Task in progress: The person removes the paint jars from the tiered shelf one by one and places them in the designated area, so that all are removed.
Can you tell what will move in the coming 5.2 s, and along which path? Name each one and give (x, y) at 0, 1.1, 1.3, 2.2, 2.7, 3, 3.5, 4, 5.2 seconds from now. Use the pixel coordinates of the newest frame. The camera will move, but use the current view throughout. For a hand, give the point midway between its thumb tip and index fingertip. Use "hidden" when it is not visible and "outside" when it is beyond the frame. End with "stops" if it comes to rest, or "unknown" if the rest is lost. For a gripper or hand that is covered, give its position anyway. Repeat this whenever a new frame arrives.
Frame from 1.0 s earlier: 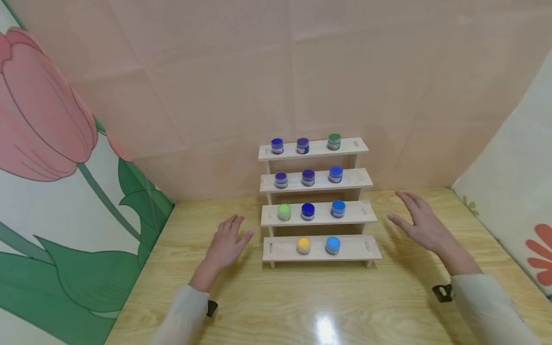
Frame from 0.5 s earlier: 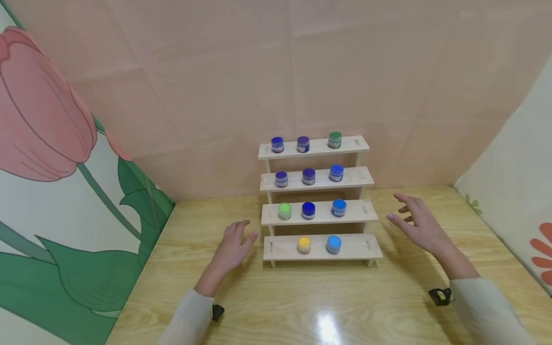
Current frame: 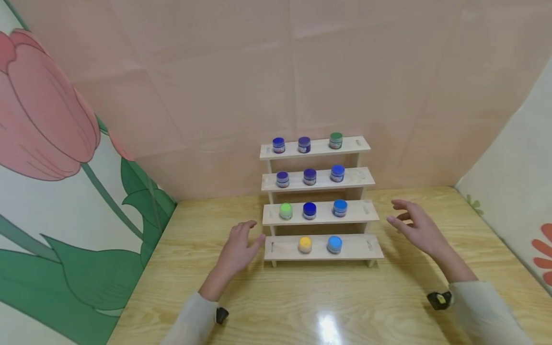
yellow-lidded paint jar: (305, 244) (305, 244) (305, 244) (305, 244) (305, 244) (305, 244) (305, 245) (305, 244) (283, 247)
left hand: (270, 228) (289, 238) (292, 240) (305, 242) (311, 242) (315, 242) (317, 243) (319, 244) (297, 247)
right hand: (402, 210) (397, 220) (395, 222) (386, 235) (384, 238) stops

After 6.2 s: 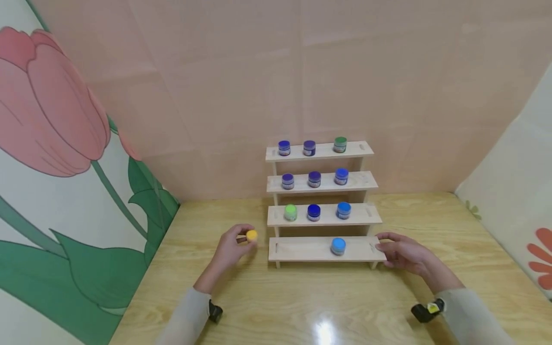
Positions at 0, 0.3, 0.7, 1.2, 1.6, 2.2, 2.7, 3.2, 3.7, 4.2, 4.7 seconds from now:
yellow-lidded paint jar: (252, 236) (243, 229) (237, 223) (231, 221) stops
left hand: (265, 236) (256, 229) (250, 222) (244, 220) (241, 219) (239, 221) (239, 220) (244, 215) (266, 225) (303, 239) (329, 245)

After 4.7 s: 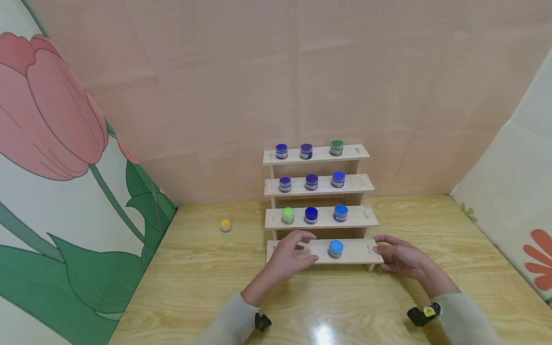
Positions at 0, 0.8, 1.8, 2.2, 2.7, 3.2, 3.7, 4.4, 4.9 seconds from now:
light blue-lidded paint jar: (336, 249) (336, 249) (335, 249) (328, 247) (311, 250) (290, 251) (269, 250) (251, 244) (254, 232)
left hand: (327, 247) (346, 249) (350, 249) (343, 248) (326, 251) (304, 252) (282, 250) (264, 243) (266, 232)

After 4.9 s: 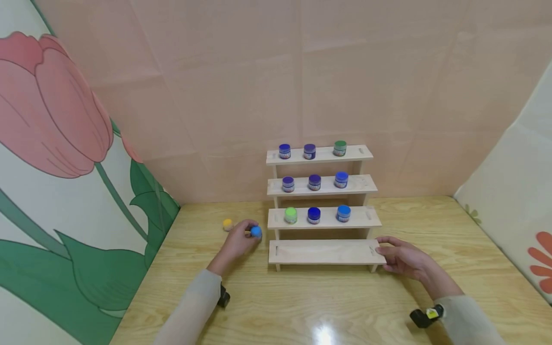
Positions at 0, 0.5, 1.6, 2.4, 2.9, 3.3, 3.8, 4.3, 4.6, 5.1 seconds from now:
left hand: (268, 231) (269, 224) (269, 224) (264, 208) (273, 211) (281, 213) (290, 212) (297, 213) (300, 213) (304, 213)

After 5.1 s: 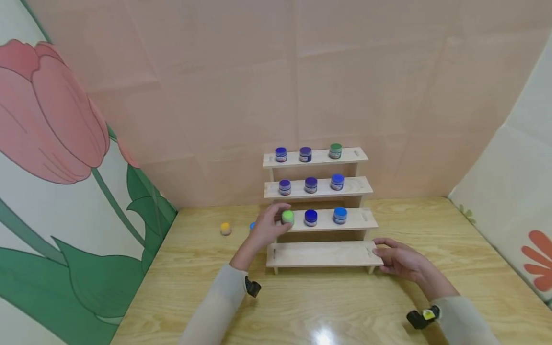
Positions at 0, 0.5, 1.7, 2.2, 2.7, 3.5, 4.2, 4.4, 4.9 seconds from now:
light green-lidded paint jar: (287, 218) (284, 217) (242, 219) (239, 222) (240, 223) (241, 226) stops
left hand: (301, 216) (298, 215) (255, 218) (252, 220) (253, 222) (253, 226) (253, 218) (256, 213) (271, 208)

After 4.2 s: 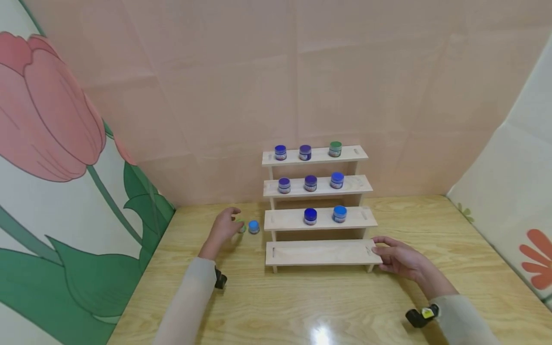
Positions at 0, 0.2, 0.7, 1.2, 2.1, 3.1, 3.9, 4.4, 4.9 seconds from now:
dark blue-lidded paint jar: (310, 217) (310, 217) (310, 217) (310, 217) (310, 217) (310, 217) (310, 216) (305, 213) (292, 213)
left hand: (252, 217) (255, 212) (270, 207) (285, 209) (307, 209) (322, 214) (325, 215) (320, 213) (306, 214)

